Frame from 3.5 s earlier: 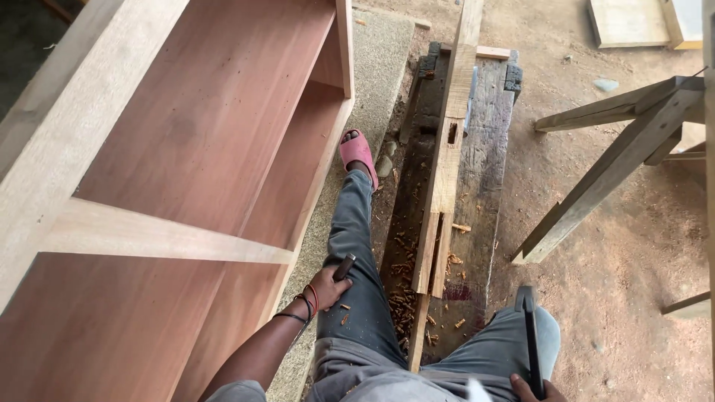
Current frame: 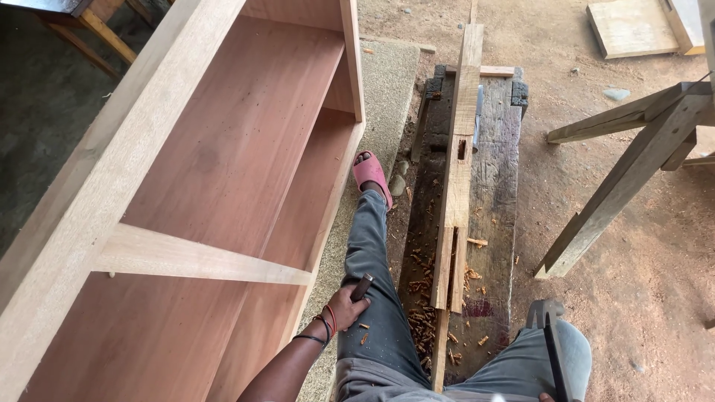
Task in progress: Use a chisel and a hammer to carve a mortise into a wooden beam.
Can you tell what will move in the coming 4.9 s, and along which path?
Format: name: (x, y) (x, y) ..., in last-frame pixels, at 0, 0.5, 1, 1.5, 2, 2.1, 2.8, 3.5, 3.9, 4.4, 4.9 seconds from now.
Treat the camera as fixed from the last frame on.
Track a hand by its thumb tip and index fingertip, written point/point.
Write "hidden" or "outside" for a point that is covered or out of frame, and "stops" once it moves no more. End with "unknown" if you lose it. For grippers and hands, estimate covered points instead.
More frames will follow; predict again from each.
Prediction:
dark-handled chisel with metal cap: (359, 291) (358, 292) (357, 291) (358, 288) (361, 284) (367, 284) (448, 208) (465, 215) (469, 220) (476, 228) (471, 235)
steel claw hammer: hidden hidden hidden (555, 357) (552, 351) (553, 353) (553, 343) (552, 345) (549, 345) (624, 288) (564, 292)
left hand: (369, 300)/(366, 298) (368, 300)/(363, 300) (368, 299)/(364, 301) (369, 296)/(365, 297) (371, 291)/(365, 285) (375, 294)/(365, 290) (479, 219)/(471, 227) (494, 220)/(481, 230) (499, 224)/(484, 230) (508, 232)/(492, 236) (487, 245)/(487, 245)

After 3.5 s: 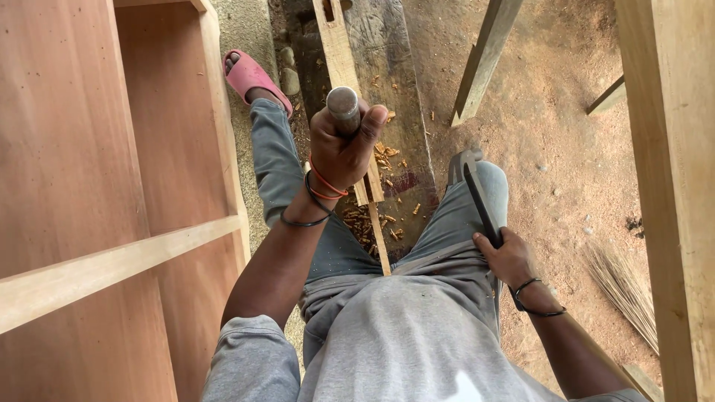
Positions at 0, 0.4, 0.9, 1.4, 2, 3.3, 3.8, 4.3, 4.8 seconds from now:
dark-handled chisel with metal cap: (347, 118) (354, 122) (365, 131) (364, 139) (358, 141) hidden (356, 142) (357, 142) (373, 173)
steel claw hammer: (481, 208) (479, 209) (530, 139) (472, 173) (455, 177) (441, 187) (585, 127) (474, 175) (473, 194)
left hand: (381, 113)/(372, 130) (388, 115)/(376, 129) (400, 123)/(386, 133) (386, 145)/(386, 144) (378, 137)/(370, 125) (381, 155)/(383, 147) (393, 132)/(380, 144) (388, 127)/(379, 131) (393, 148)/(389, 134)
right hand: (476, 236)/(493, 247) (473, 236)/(492, 247) (533, 198)/(527, 202) (501, 235)/(533, 208) (487, 238)/(518, 215) (471, 242)/(492, 218) (568, 236)/(594, 213) (502, 250)/(533, 218) (500, 260)/(530, 231)

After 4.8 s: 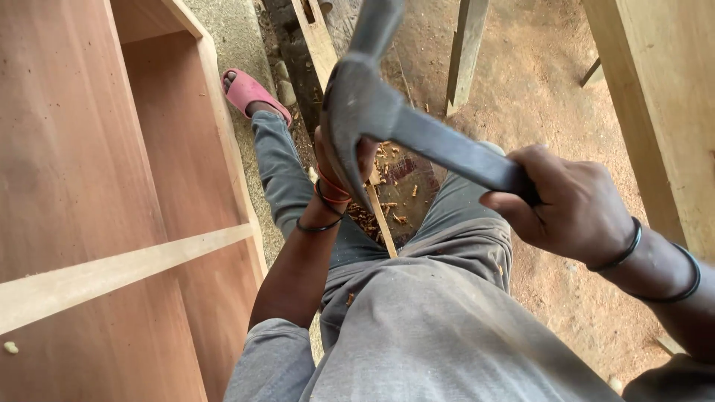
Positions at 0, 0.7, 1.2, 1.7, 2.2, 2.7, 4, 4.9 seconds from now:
dark-handled chisel with metal cap: (364, 152) (390, 189) (310, 43) (341, 80) (312, 82) (327, 89) hidden (363, 126)
steel claw hammer: (452, 151) (488, 171) (468, 189) (477, 192) (473, 194) (470, 195) (440, 160) (528, 72)
left hand: (378, 125)/(371, 112) (418, 160)/(394, 176) (332, 27)/(335, 38) (320, 49)/(349, 72) (334, 67)/(333, 84) (350, 73)/(345, 92) (388, 129)/(388, 127) (388, 118)/(375, 132)
right hand: (485, 206)/(511, 178) (488, 205)/(500, 210) (484, 219)/(493, 223) (481, 214)/(495, 223) (477, 217)/(490, 226) (474, 220)/(486, 226) (477, 201)/(503, 179) (515, 140)/(543, 139)

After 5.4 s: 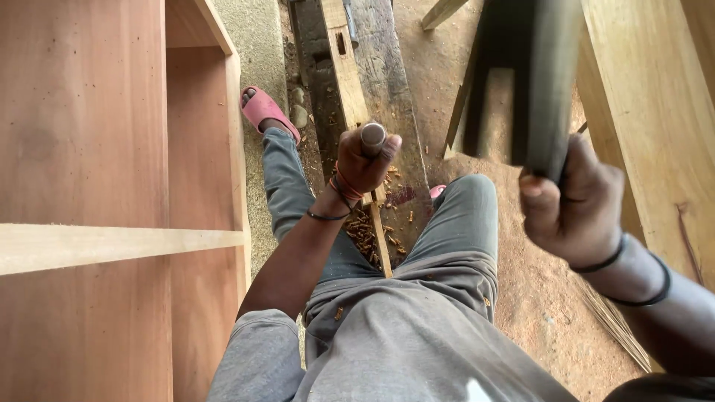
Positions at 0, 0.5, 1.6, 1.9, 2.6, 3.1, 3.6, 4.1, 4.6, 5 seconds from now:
dark-handled chisel with metal cap: (372, 142) (369, 143) (353, 77) (361, 100) (349, 94) (356, 100) (364, 101) (362, 109) (360, 116) (358, 122)
steel claw hammer: (550, 112) (511, 120) (474, 262) (479, 255) (481, 249) (479, 247) (490, 139) (450, 122) (450, 137) (503, 77)
left hand: (397, 138)/(389, 147) (394, 144)/(387, 149) (370, 70)/(369, 92) (348, 65)/(367, 91) (369, 86)/(369, 95) (381, 94)/(375, 103) (388, 95)/(382, 97) (383, 114)/(381, 114) (381, 122)/(370, 117) (383, 118)/(373, 134)
right hand: (516, 173)/(538, 168) (496, 188)/(522, 177) (467, 279)/(476, 276) (469, 272)/(473, 270) (470, 267)/(479, 274) (469, 266)/(476, 269) (483, 175)/(505, 178) (487, 139)/(494, 131) (471, 161)/(479, 150) (502, 83)/(504, 78)

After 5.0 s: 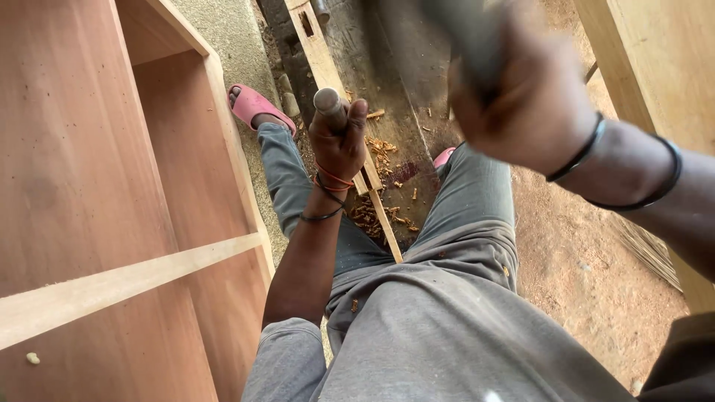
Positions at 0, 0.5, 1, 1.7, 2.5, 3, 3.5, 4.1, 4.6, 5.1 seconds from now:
dark-handled chisel with metal cap: (334, 114) (338, 115) (338, 117) (325, 82) (308, 77) (314, 86) (325, 95) (339, 124) hidden hidden
steel claw hammer: (475, 45) (525, 37) (469, 36) (490, 152) (501, 210) (501, 207) (500, 208) (484, 83) (445, 121) (424, 154)
left hand: (359, 104)/(353, 122) (365, 108)/(358, 120) (362, 115)/(363, 112) (341, 69)/(344, 88) (310, 71)/(334, 80) (323, 91)/(335, 87) (334, 107)/(345, 101) (366, 116)/(361, 123) (370, 133)/(368, 124) (366, 140)/(362, 133)
right hand: (475, 52)/(476, 46) (494, 38)/(509, 41) (467, 89)/(487, 76) (482, 176)/(497, 174) (493, 224)/(498, 227) (494, 223)/(500, 227) (495, 225)/(501, 227) (479, 143)/(501, 123) (475, 172)/(494, 137) (449, 195)/(474, 169)

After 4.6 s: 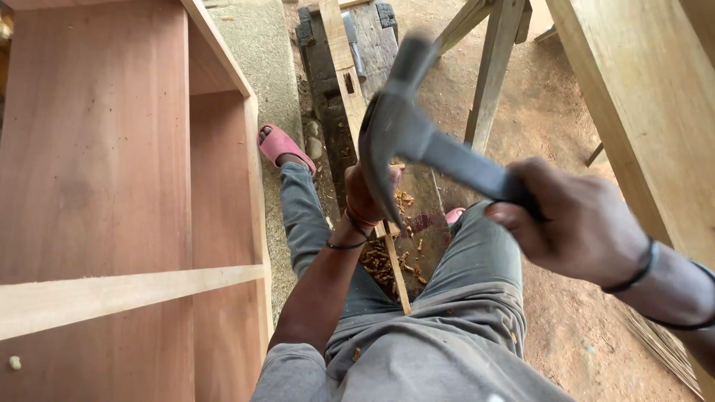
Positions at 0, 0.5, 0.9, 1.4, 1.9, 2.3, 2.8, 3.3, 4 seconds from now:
dark-handled chisel with metal cap: hidden hidden hidden (393, 235) (356, 107) (351, 122) (358, 114) (367, 119) (370, 129)
steel claw hammer: (469, 168) (446, 194) (438, 208) (466, 201) (490, 265) (487, 254) (491, 253) (490, 252) (501, 154)
left hand: (396, 172)/(395, 164) (391, 177)/(387, 171) (397, 184)/(393, 166) (397, 233)/(396, 203) (347, 89)/(362, 109) (334, 111)/(367, 125) (355, 125)/(375, 121) (371, 130)/(383, 125) (376, 143)/(383, 135)
right hand: (492, 214)/(511, 187) (465, 234)/(490, 214) (453, 238)/(475, 219) (476, 232)/(486, 217) (489, 289)/(505, 288) (483, 274)/(499, 276) (483, 270)/(499, 275) (483, 271)/(497, 276) (507, 190)/(525, 194)

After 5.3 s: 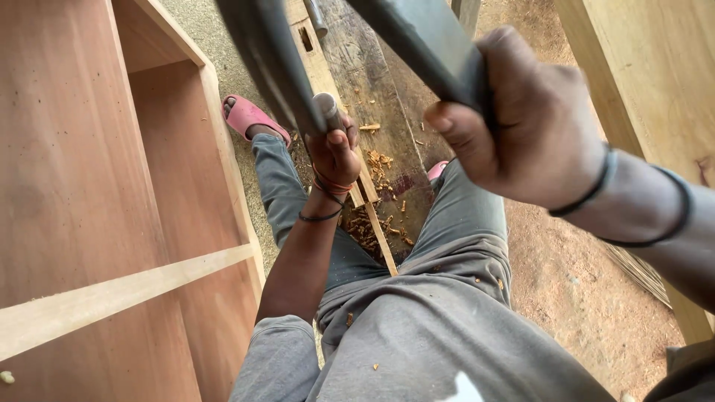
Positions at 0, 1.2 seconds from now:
steel claw hammer: (430, 45) (457, 52)
right hand: (429, 117)/(466, 81) (445, 119)/(480, 101)

